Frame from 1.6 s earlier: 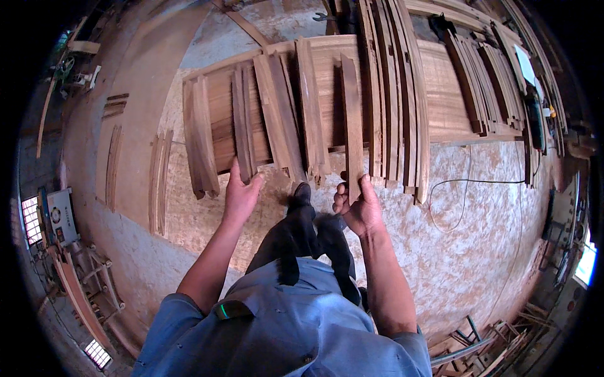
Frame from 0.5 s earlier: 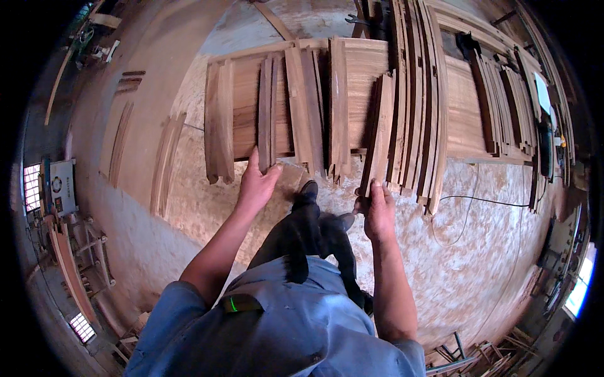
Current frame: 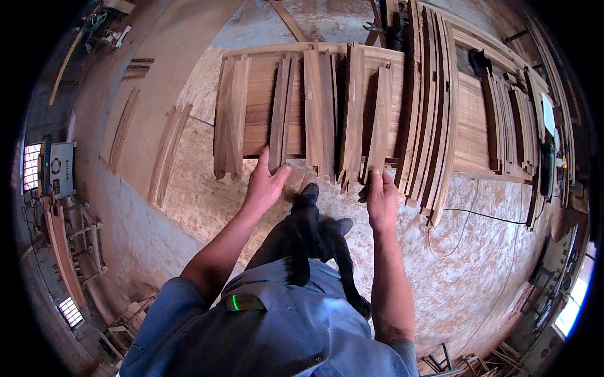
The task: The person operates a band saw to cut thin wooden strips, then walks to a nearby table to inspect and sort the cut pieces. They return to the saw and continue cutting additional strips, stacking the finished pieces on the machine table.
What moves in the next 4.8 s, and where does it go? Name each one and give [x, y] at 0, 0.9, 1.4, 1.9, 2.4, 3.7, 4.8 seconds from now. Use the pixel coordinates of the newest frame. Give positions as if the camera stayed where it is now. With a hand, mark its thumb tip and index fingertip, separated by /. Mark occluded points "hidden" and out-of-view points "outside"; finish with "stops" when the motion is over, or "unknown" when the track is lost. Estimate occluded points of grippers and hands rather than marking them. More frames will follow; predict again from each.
light wooden strip: [380, 123] [389, 117] [393, 121] [395, 129] stops
dark wooden strip: [327, 113] [327, 113] [327, 113] [327, 113] [330, 115] [253, 118] [287, 101]
left hand: [281, 168]/[268, 145] [284, 168]/[268, 147] [282, 157]/[275, 140] [282, 160]/[278, 142] [280, 160]/[274, 141] [267, 135]/[255, 130] [243, 126]/[218, 107]
right hand: [377, 168]/[367, 174] [377, 170]/[391, 167] [382, 163]/[387, 159] [345, 203]/[335, 201] [342, 177]/[319, 181] [303, 210]/[301, 207] [363, 227]/[358, 226]

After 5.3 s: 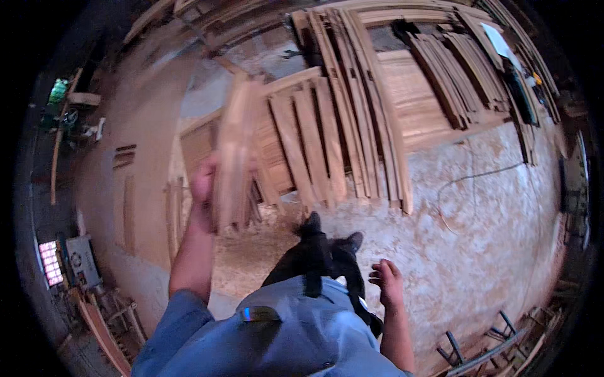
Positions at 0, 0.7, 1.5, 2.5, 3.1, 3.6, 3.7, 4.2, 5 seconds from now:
pair of tan wooden strips: [236, 151] [334, 128] [475, 184] hidden hidden hidden hidden hidden hidden
left hand: [215, 152]/[245, 146] [317, 154]/[328, 125] [472, 207]/[470, 203] [537, 269]/[536, 263] [552, 272]/[551, 269] [561, 268]/[559, 265] [558, 269]/[557, 266] [547, 259]/[547, 259] [579, 260]/[578, 257]
right hand: [384, 262]/[379, 260] [395, 295]/[389, 293] [437, 310]/[431, 306] [447, 332]/[445, 332] [501, 320]/[500, 319] [503, 317]/[502, 316] [511, 317]/[510, 315] [535, 318]/[535, 317] [549, 300]/[548, 299]

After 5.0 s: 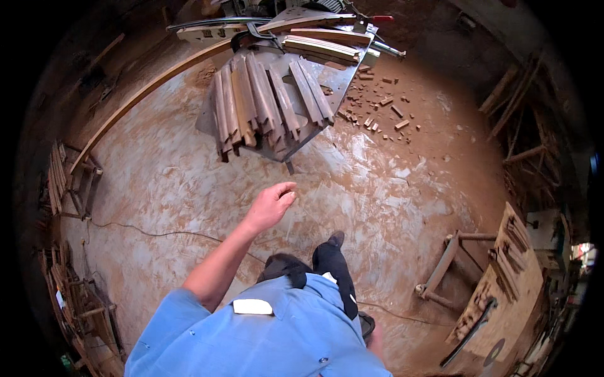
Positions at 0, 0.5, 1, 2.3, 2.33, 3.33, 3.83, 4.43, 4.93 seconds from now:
pale mortised wooden rail: [319, 51] [319, 51] [319, 51] [317, 51] [317, 50] [329, 59] [329, 63] stops
pale mortised wooden rail: [323, 44] [323, 44] [323, 44] [320, 43] [320, 42] [336, 48] [335, 50] [334, 49] [331, 55]
left hand: [292, 196]/[293, 185] [325, 114]/[308, 101] [324, 106]/[294, 100] [331, 83]/[306, 73] [334, 80]/[313, 74] [348, 70]/[345, 73] [350, 70]/[344, 79] [340, 73]/[342, 77] [345, 71]/[342, 76]
right hand: [371, 316]/[366, 318] [436, 191]/[433, 195] [425, 155]/[425, 161] [348, 69]/[350, 61] [348, 69]/[350, 63] [358, 63]/[358, 71] [357, 66]/[356, 75] [356, 66]/[354, 75] [358, 75]/[355, 80]

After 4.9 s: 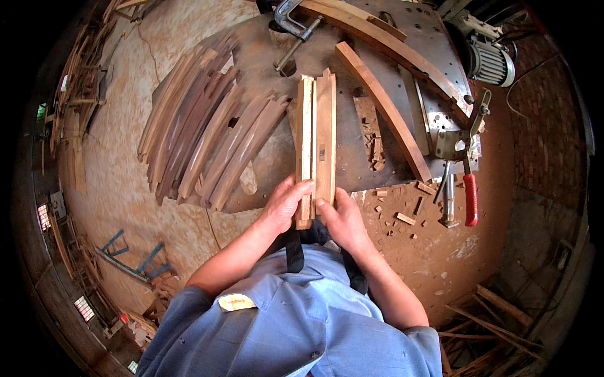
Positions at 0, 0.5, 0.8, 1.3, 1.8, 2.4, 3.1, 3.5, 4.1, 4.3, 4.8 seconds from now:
pale mortised wooden rail: [305, 151] [293, 151] [303, 143] [314, 150] [315, 137] [312, 129] [300, 140] stops
pale mortised wooden rail: [326, 143] [310, 149] [315, 145] [318, 156] [322, 147] [323, 145] [313, 152] stops
left hand: [309, 182]/[315, 175] [299, 185]/[312, 179] [294, 188]/[288, 175] [284, 193]/[272, 174] [295, 170]/[281, 148] [305, 167]/[285, 136] [312, 173]/[296, 141] [313, 169]/[298, 138] [311, 171]/[296, 135] [299, 163]/[280, 131] [213, 153]/[201, 141]
right hand: [320, 201]/[324, 193] [306, 224]/[319, 189] [325, 211]/[330, 197] [352, 207]/[355, 198] [356, 209]/[358, 202] [362, 210]/[364, 200] [362, 208]/[363, 200] [364, 204]/[363, 198] [355, 208]/[356, 199] [359, 209]/[359, 199] [360, 198]/[362, 193]

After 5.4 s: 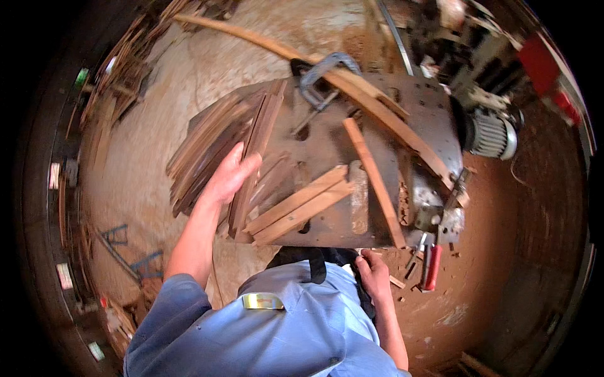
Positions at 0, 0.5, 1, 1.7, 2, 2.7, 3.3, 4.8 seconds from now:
curved brown wooden rail: [257, 154] [371, 153] [435, 150] [434, 160] [433, 153] [439, 157] [439, 156] [433, 155]
sliding metal saw table with clamped jig: [326, 151] [326, 151] [326, 151] [326, 151] [326, 151] [377, 162] [371, 153] [368, 159]
left hand: [253, 156]/[255, 149] [374, 164]/[373, 146] [439, 163]/[453, 154] [441, 167]/[447, 162] [438, 161]/[443, 155] [422, 171]/[443, 155] [420, 166]/[443, 154] [441, 167]/[441, 151]
right hand: [360, 259]/[363, 253] [382, 277]/[384, 271] [382, 280]/[384, 276] [378, 275]/[381, 271] [378, 272]/[380, 268] [389, 250]/[386, 243] [383, 235]/[375, 235] [391, 261]/[387, 256]

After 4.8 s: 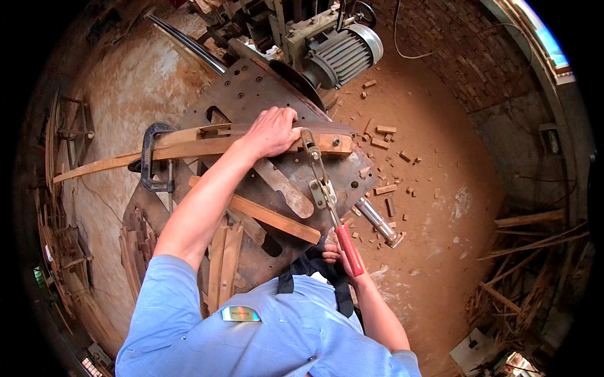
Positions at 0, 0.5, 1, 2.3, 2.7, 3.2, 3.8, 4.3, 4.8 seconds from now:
curved brown wooden rail: [286, 129] [276, 38] [246, 57] [300, 129] [297, 128] [292, 128] [292, 124] [288, 124] [285, 125]
left hand: [301, 133]/[292, 117] [291, 59]/[277, 38] [192, 32]/[227, 22] [303, 134]/[295, 121] [298, 153]/[287, 118] [292, 153]/[288, 119] [285, 150]/[287, 118] [285, 148]/[284, 116] [294, 150]/[290, 118]
right hand: [339, 241]/[333, 238] [395, 221]/[395, 212] [323, 140]/[346, 94] [377, 134]/[378, 128] [369, 136]/[368, 133] [391, 189]/[384, 187] [340, 209]/[321, 216] [334, 205]/[316, 208] [341, 212]/[325, 217]

